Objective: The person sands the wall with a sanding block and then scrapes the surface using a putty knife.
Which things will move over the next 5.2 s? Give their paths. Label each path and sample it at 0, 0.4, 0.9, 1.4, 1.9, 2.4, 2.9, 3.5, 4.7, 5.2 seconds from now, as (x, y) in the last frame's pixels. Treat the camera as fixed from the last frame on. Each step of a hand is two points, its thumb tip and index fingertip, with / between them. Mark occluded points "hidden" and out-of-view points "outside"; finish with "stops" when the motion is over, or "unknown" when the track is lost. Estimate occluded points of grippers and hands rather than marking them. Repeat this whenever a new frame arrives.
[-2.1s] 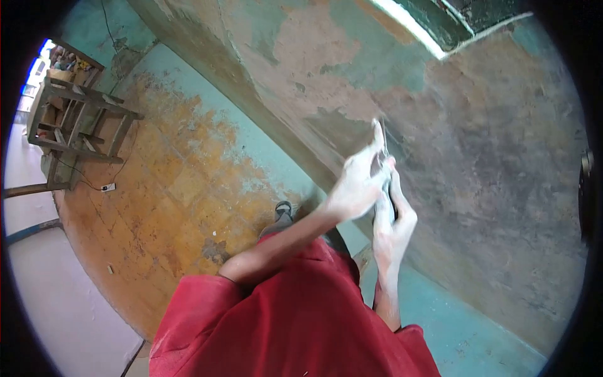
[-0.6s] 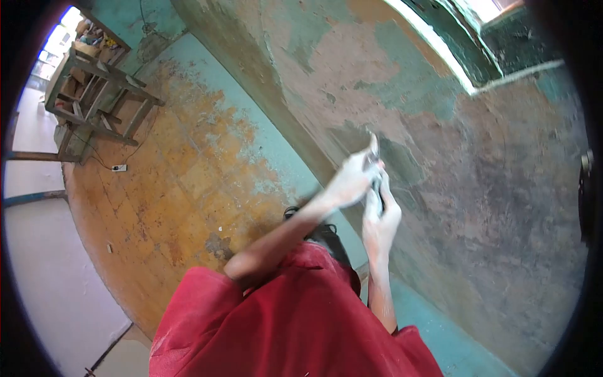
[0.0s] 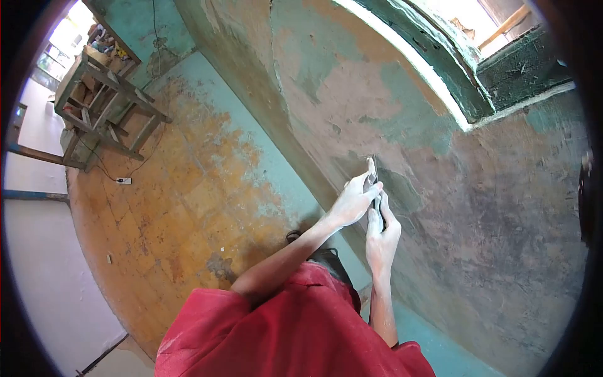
putty knife with a metal blade: (376, 188) (367, 184) (371, 185) (341, 226) (351, 223) (332, 200) (299, 181) (276, 167) (311, 212) (310, 211)
grey sandpaper sanding block: (368, 182) (361, 173) (365, 178) (324, 243) (332, 239) (318, 217) (280, 189) (264, 179) (283, 125) (296, 143)
left hand: (376, 183)/(374, 186) (372, 181)/(373, 176) (369, 179)/(363, 162) (330, 226)/(337, 224) (340, 235)/(336, 236) (317, 213)/(322, 217) (285, 180)/(289, 186) (268, 177)/(263, 166) (275, 119)/(277, 118) (292, 136)/(291, 135)
right hand: (374, 209)/(381, 190) (370, 207)/(373, 190) (370, 202)/(374, 185) (335, 240)/(337, 231) (335, 242)/(339, 236) (320, 222)/(326, 219) (296, 208)/(294, 195) (272, 186)/(274, 187) (305, 219)/(308, 221) (309, 224)/(313, 225)

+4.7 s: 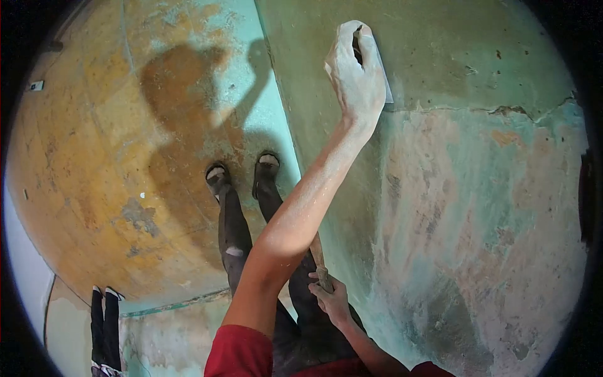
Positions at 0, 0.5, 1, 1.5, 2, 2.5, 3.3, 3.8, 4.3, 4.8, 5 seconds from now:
putty knife with a metal blade: (320, 265) (313, 247) (318, 262) (323, 276) (321, 253) (329, 270) (328, 267) (334, 272) (381, 225) (377, 212) (377, 210)
grey sandpaper sanding block: (377, 68) (391, 153) (381, 70) (395, 146) (403, 201) (392, 143) (386, 156) (393, 202) (304, 194) (369, 218) (369, 218)
left hand: (367, 33)/(366, 33) (388, 119)/(382, 109) (390, 111)/(383, 98) (393, 131)/(388, 120) (396, 158)/(392, 156) (392, 116)/(382, 116) (384, 129)/(378, 124) (390, 155)/(383, 154) (304, 168)/(309, 171) (387, 208)/(379, 175) (388, 217)/(383, 171)
right hand: (311, 284)/(311, 277) (310, 283)/(312, 279) (311, 282)/(312, 273) (310, 284)/(314, 273) (315, 276)/(319, 270) (320, 277)/(320, 274) (321, 281)/(322, 274) (325, 278)/(325, 271) (369, 256)/(366, 237) (361, 239)/(375, 217) (358, 236)/(370, 214)

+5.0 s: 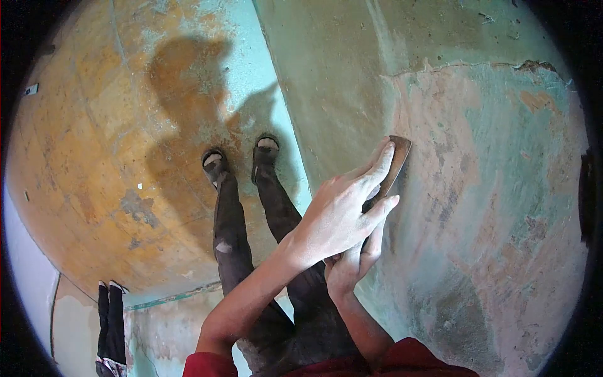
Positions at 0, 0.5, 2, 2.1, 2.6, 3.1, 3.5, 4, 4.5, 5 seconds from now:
putty knife with a metal blade: (381, 192) (387, 179) (376, 177) (377, 177) (374, 160) (380, 184) (382, 133) (383, 143) (384, 66) (384, 142)
grey sandpaper sanding block: (370, 201) (373, 187) (370, 171) (371, 170) (367, 148) (376, 171) (373, 124) (375, 129) (370, 58) (375, 132)
left hand: (393, 201)/(387, 145) (388, 179)/(390, 134) (405, 194)/(390, 115) (405, 195)/(391, 114) (408, 186)/(381, 113) (403, 191)/(393, 125) (406, 160)/(389, 95) (407, 146)/(388, 82) (413, 99)/(388, 51) (413, 146)/(382, 71)
right hand: (358, 223)/(372, 197) (350, 213)/(369, 186) (353, 207)/(370, 176) (356, 208)/(368, 178) (358, 198)/(365, 169) (360, 206)/(371, 176) (361, 180)/(361, 155) (360, 168)/(365, 140) (360, 121)/(364, 93) (380, 175)/(375, 145)

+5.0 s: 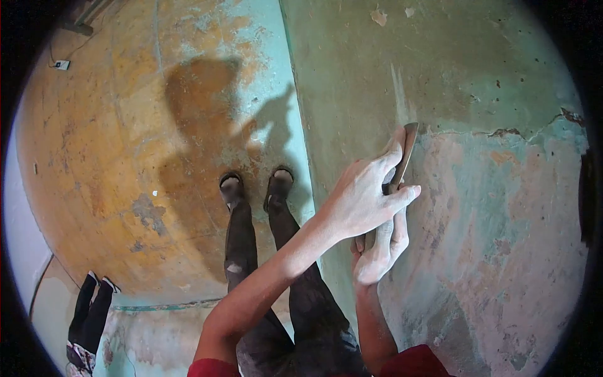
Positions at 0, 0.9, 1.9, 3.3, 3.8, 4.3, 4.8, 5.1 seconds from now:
putty knife with a metal blade: (394, 187) (387, 101) (375, 206) (332, 247) (337, 253) (341, 266) (336, 256) (337, 255)
grey sandpaper sanding block: (388, 179) (380, 94) (362, 204) (394, 172) (391, 60) (405, 131) (399, 105) (398, 104)
left hand: (414, 191)/(398, 133) (398, 113)/(382, 100) (362, 167)/(364, 177) (398, 128)/(397, 141) (395, 57)/(384, 49) (404, 99)/(398, 89) (396, 87)/(390, 78) (395, 87)/(391, 83)
right hand: (389, 210)/(387, 188) (376, 126)/(375, 111) (371, 227)/(366, 210) (329, 272)/(333, 259) (331, 267)/(334, 256) stops

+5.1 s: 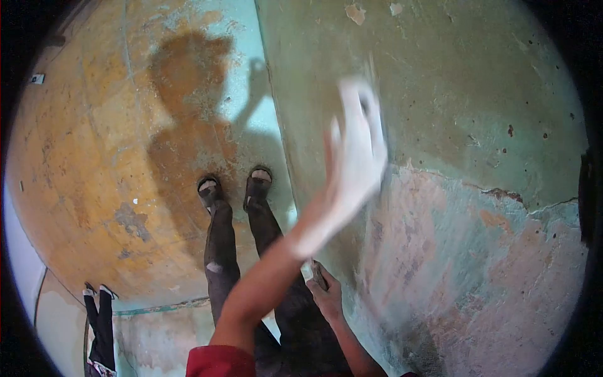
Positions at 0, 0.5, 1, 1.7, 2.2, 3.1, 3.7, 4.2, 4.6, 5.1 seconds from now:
putty knife with a metal blade: (313, 268) (312, 269) (305, 271) (298, 263) (300, 266) (299, 253) (288, 247) (296, 248) stops
grey sandpaper sanding block: (373, 127) (376, 126) (313, 239) (370, 216) (364, 230) (368, 179) (371, 173) (376, 172) (371, 173) (371, 178)
left hand: (370, 106)/(366, 100) (377, 119)/(370, 114) (311, 218)/(310, 212) (373, 190)/(361, 178) (372, 226)/(365, 210) (376, 171)/(371, 140) (378, 182)/(367, 140) (379, 189)/(371, 147) (376, 179)/(363, 145) (380, 173)/(376, 144)
right hand: (309, 282)/(313, 266) (308, 285)/(313, 270) (302, 288)/(305, 276) (299, 292)/(301, 279) (301, 291)/(303, 280) (303, 281)/(302, 279) (287, 276)/(290, 262) (300, 273)/(298, 274) stops

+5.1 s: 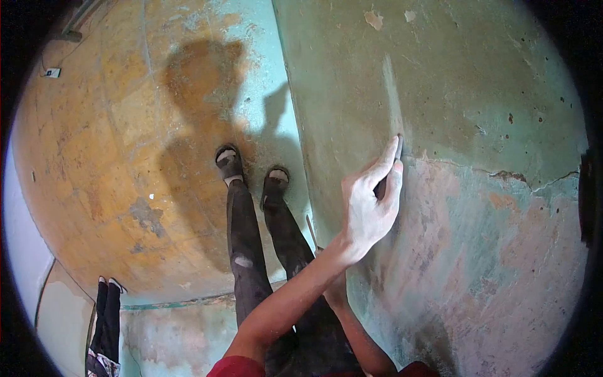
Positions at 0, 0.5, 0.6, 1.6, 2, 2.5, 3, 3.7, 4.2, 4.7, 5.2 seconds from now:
putty knife with a metal blade: (315, 243) (313, 224) (314, 239) (315, 230) (315, 242) (322, 261) (313, 236) (311, 228) (315, 243) (322, 259) (323, 261)
grey sandpaper sanding block: (389, 170) (384, 121) (393, 171) (383, 160) (388, 180) (375, 136) (388, 160) (387, 150) (381, 138) (387, 127) (380, 119)
left hand: (397, 165)/(394, 138) (393, 121)/(385, 104) (398, 159)/(396, 132) (392, 147)/(393, 125) (397, 168)/(398, 143) (390, 139)/(388, 118) (393, 144)/(396, 120) (395, 133)/(397, 110) (384, 131)/(389, 119) (393, 132)/(385, 105) (400, 131)/(379, 103)
right hand: (316, 270)/(316, 267) (314, 264)/(313, 259) (314, 265)/(314, 257) (315, 264)/(315, 251) (315, 266)/(313, 258) (314, 267)/(314, 254) (313, 263)/(316, 248) (311, 261)/(314, 247) (309, 261)/(313, 244) (315, 266)/(318, 252) (315, 268)/(317, 253)

